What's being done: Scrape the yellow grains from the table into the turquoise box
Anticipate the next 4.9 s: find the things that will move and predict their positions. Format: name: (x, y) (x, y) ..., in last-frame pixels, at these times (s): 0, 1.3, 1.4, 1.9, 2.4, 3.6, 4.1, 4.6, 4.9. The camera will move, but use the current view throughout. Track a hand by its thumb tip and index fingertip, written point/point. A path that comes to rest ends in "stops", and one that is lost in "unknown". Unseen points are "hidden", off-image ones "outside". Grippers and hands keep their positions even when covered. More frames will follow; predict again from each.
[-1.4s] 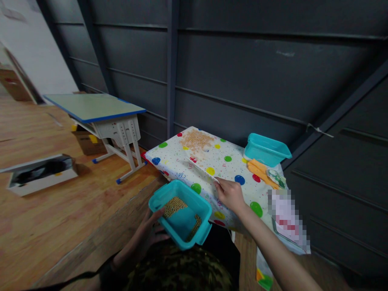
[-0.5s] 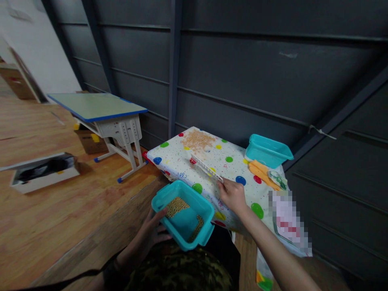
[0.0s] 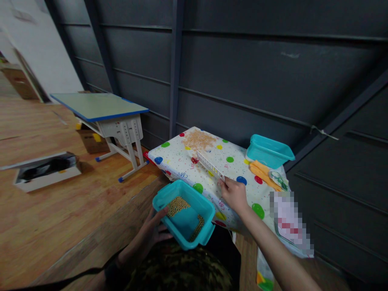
white slotted plastic scraper: (210, 167) (200, 184) (202, 185) (212, 168) (209, 167) (207, 170) (206, 174) (203, 177) (207, 153)
right hand: (221, 180)/(217, 184) (215, 195)/(207, 196) (216, 196)/(208, 197) (221, 178)/(221, 187) (219, 180)/(217, 186) (219, 180)/(221, 190) (216, 184)/(222, 200) (213, 186)/(221, 204) (216, 166)/(218, 174)

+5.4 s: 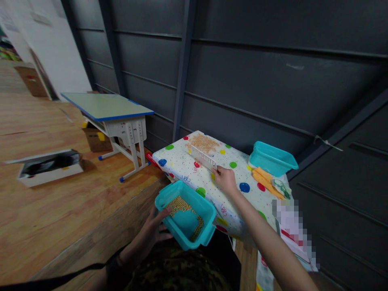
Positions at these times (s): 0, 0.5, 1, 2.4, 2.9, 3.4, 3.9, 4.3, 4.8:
right hand: (213, 170)/(213, 177) (211, 170)/(214, 178) (211, 170)/(214, 178) (210, 170)/(216, 178) (209, 172)/(215, 179) (208, 171)/(216, 180) (205, 171)/(215, 181) (208, 172)/(216, 180) (204, 172)/(214, 181)

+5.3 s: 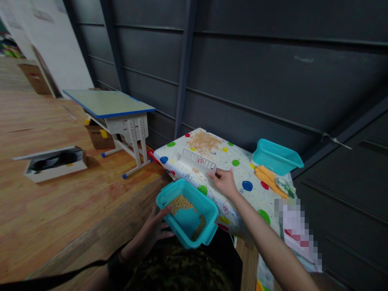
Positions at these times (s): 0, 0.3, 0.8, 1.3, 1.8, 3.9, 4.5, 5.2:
white slotted plastic scraper: (198, 162) (200, 162) (199, 165) (197, 173) (213, 162) (215, 149) (210, 152) (204, 152)
right hand: (205, 171)/(218, 181) (206, 172)/(218, 182) (207, 175)/(216, 184) (206, 183)/(216, 197) (217, 175)/(224, 188) (220, 159)/(225, 165) (218, 160)/(222, 167) (214, 161)/(210, 160)

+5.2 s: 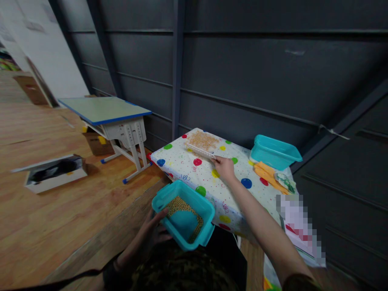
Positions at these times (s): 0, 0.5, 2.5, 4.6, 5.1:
white slotted plastic scraper: (201, 152) (200, 152) (204, 154) (205, 178) (200, 150)
right hand: (212, 160)/(208, 160) (211, 161)/(207, 160) (212, 161)/(214, 167) (215, 182)/(219, 192) (209, 159)/(208, 161)

